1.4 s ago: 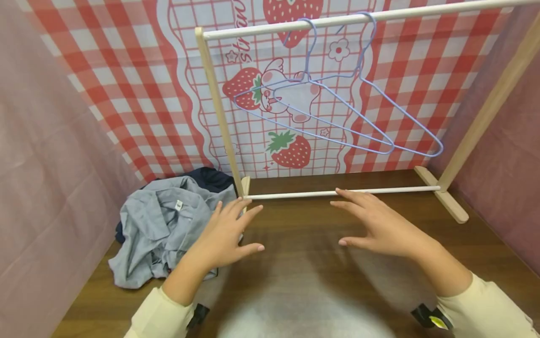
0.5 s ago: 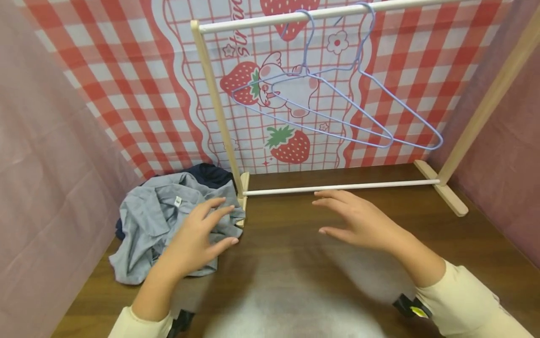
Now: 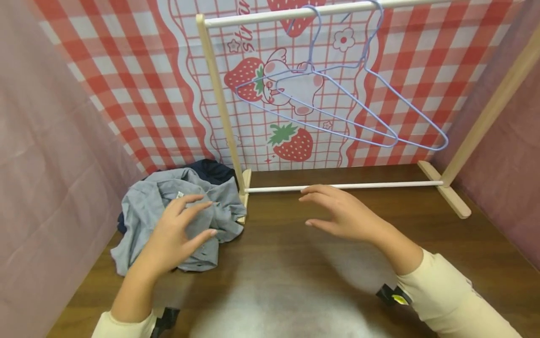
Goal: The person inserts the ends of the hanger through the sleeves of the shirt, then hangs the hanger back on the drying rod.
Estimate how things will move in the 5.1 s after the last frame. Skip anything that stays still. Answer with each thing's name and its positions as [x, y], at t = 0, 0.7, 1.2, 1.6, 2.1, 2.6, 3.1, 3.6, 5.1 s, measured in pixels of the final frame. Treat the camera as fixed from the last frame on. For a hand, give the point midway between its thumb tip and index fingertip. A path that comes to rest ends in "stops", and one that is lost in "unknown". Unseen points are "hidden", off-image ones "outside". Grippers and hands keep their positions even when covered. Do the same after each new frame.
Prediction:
left hand: [219, 217] [180, 214] [161, 214] [151, 214] [135, 214] [132, 215] [140, 216] [148, 214] [149, 222]
right hand: [308, 213] [279, 213] [263, 210] [251, 209] [240, 206] [235, 201] [227, 203] [225, 205] [230, 212]

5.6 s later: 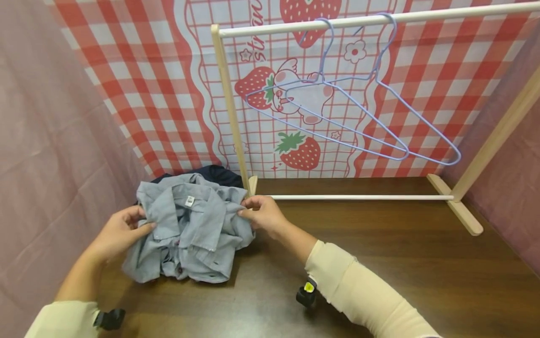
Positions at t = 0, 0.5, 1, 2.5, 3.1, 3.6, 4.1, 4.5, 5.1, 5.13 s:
gray collared shirt: [190, 228] [202, 227] [213, 225] [269, 223] [287, 225] [303, 229] [294, 234] [287, 237] stops
left hand: [160, 224] [173, 221] [183, 218] [247, 212] [273, 214] [285, 219] [261, 215] [257, 217] [268, 202] [270, 203]
right hand: [245, 212] [261, 204] [277, 202] [343, 198] [373, 203] [399, 206] [383, 212] [365, 212] [357, 206] [354, 207]

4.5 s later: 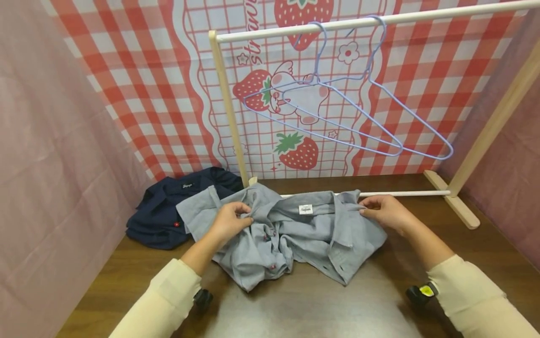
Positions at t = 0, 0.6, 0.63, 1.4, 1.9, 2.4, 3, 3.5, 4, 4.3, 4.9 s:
left hand: [257, 216] [267, 201] [269, 202] [264, 206] [256, 193] [234, 175] [235, 196] stops
right hand: [362, 209] [354, 203] [351, 204] [361, 217] [367, 198] [355, 199] [357, 179] [358, 187] [371, 193] [388, 196] [427, 147]

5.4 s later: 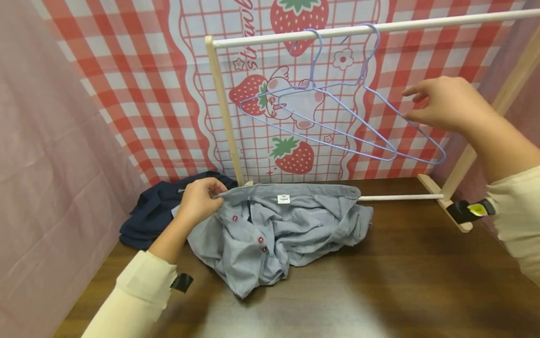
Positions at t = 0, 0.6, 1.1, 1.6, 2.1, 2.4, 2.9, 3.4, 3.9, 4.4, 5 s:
lavender wire hanger: [363, 115] [363, 116] [374, 104] [402, 101] [422, 122] [423, 141] [417, 169] [417, 183] [421, 191] [399, 207] [338, 220]
left hand: [229, 195] [232, 196] [232, 197] [233, 197] [233, 198] [234, 198] [236, 199] [235, 199] [236, 199] [238, 198] [250, 196]
right hand: [408, 106] [393, 109] [406, 98] [438, 101] [461, 122] [460, 138] [452, 167] [455, 180] [459, 189] [438, 203] [372, 218]

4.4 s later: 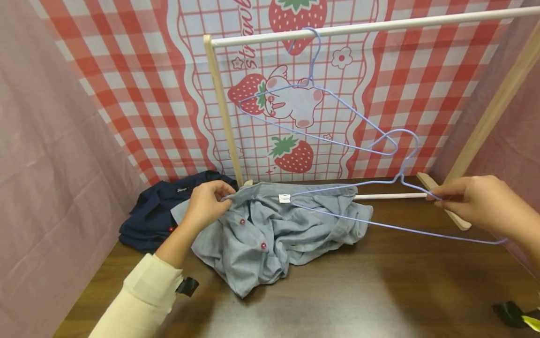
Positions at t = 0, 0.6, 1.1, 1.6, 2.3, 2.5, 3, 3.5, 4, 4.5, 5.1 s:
gray collared shirt: [279, 231] [279, 230] [277, 233] [269, 237] stops
lavender wire hanger: [398, 206] [338, 219] [312, 228] [296, 231] [298, 222] [296, 220] [291, 213] [288, 212] [288, 212] [286, 212] [282, 211]
left hand: [237, 197] [250, 195] [273, 210] [296, 227] [287, 215] [282, 191] [278, 188] [272, 184] [268, 187] [263, 189] [259, 190]
right hand: [437, 201] [371, 217] [339, 227] [320, 229] [324, 217] [322, 217] [321, 208] [318, 205] [321, 207] [323, 210] [354, 192]

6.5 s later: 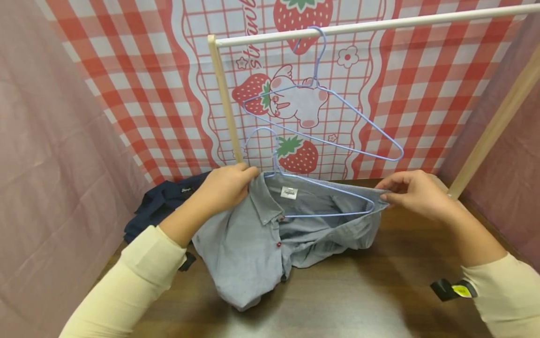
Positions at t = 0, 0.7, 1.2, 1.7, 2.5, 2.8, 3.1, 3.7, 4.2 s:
gray collared shirt: [275, 234] [275, 233] [277, 229] [287, 231] [287, 232] [287, 233] [290, 233] [294, 236] [303, 241]
lavender wire hanger: [280, 195] [283, 199] [285, 190] [291, 191] [287, 195] [288, 196] [290, 196] [301, 195] [322, 206]
left hand: [259, 181] [262, 180] [262, 176] [265, 185] [266, 185] [267, 183] [269, 182] [267, 185] [280, 190]
right hand: [382, 195] [382, 194] [346, 204] [303, 209] [327, 193] [343, 178] [355, 183] [366, 186] [383, 205]

